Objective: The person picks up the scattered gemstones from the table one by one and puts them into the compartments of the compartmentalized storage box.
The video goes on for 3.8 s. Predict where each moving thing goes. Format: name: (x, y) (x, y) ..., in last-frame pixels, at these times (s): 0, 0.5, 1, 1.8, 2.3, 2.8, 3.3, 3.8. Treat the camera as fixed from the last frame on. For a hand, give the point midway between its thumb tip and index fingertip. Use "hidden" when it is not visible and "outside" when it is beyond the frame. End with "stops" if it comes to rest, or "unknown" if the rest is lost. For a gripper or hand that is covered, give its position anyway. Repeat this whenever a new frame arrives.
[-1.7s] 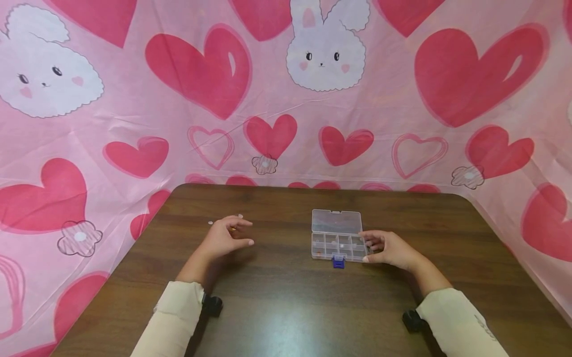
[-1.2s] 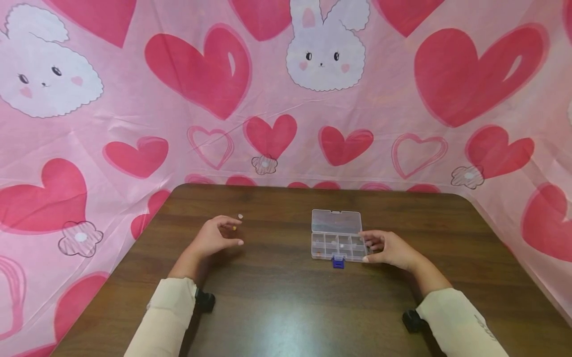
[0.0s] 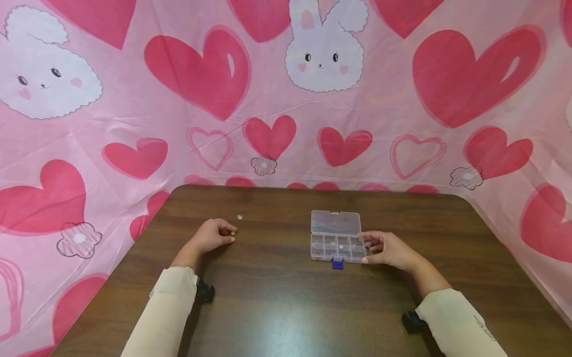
yellow gemstone: (233, 233) (236, 236) (242, 236) (253, 238) (260, 237) (268, 237) (274, 239) (280, 241)
left hand: (234, 237) (236, 238) (242, 239) (253, 239) (261, 238) (268, 239) (274, 242) (282, 244)

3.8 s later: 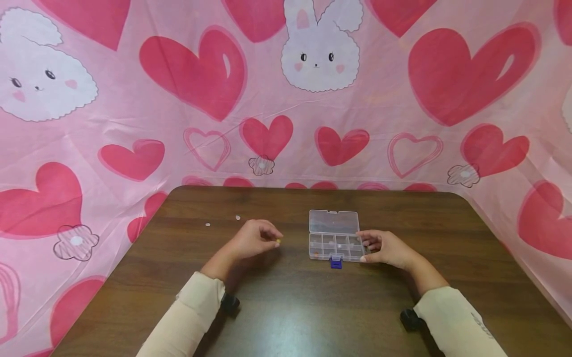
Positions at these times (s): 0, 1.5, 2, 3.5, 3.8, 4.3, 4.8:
yellow gemstone: (278, 241) (311, 242) (322, 243) (325, 252) stops
left hand: (280, 244) (313, 246) (324, 247) (322, 247) (315, 245) (305, 243) (296, 241)

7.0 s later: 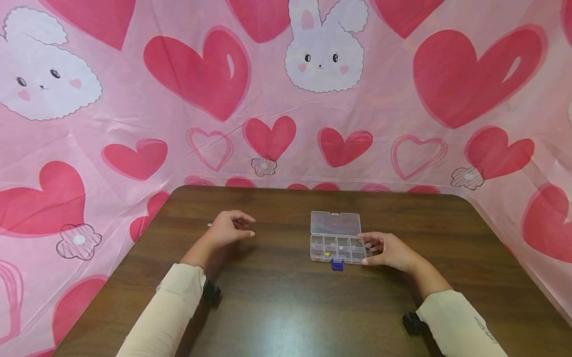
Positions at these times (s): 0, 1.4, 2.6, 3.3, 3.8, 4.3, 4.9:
clear silvery gemstone: (240, 218) (240, 218) (241, 222) (243, 225) (246, 228) (250, 230) (253, 230)
left hand: (252, 229) (239, 223) (239, 224) (241, 226) (245, 229) (249, 231) (252, 232)

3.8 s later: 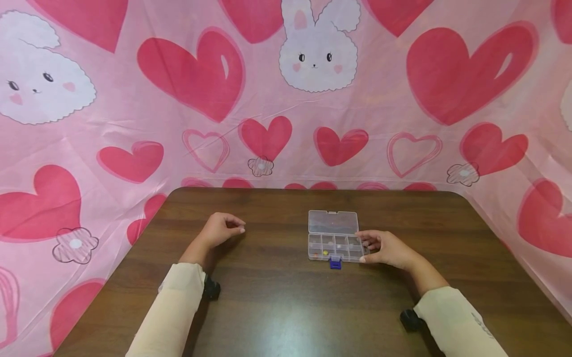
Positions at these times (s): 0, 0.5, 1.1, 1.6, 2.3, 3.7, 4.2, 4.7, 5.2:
clear silvery gemstone: (243, 228) (247, 230) (250, 230) (255, 234) (265, 237) (288, 245) (296, 246) (304, 246) (315, 249)
left hand: (243, 230) (247, 232) (249, 232) (256, 235) (266, 239) (289, 247) (296, 249) (305, 249) (316, 253)

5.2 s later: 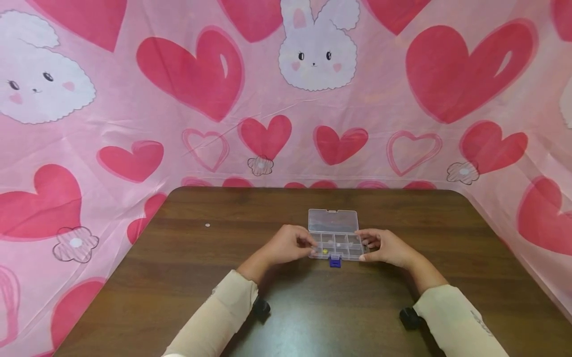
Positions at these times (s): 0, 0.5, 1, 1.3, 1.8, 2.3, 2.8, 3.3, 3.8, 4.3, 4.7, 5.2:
clear silvery gemstone: (315, 248) (326, 249) (337, 248) (338, 248) (343, 254) hidden hidden hidden hidden hidden hidden hidden
left hand: (316, 252) (328, 254) (338, 252) (339, 252) (336, 251) (327, 247) (314, 244) (303, 244) (293, 239) (278, 231) (264, 225) (240, 218)

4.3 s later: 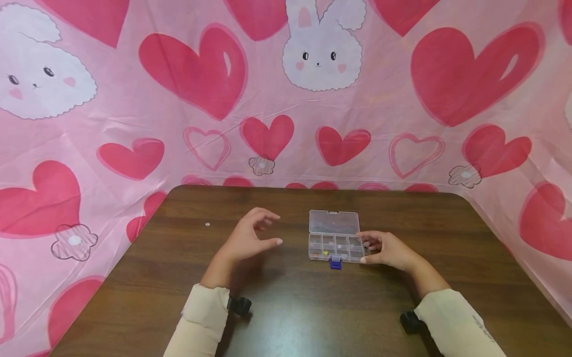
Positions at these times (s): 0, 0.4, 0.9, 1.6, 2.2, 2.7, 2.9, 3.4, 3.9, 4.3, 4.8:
left hand: (280, 232) (265, 226) (241, 218) (217, 220) (208, 229) stops

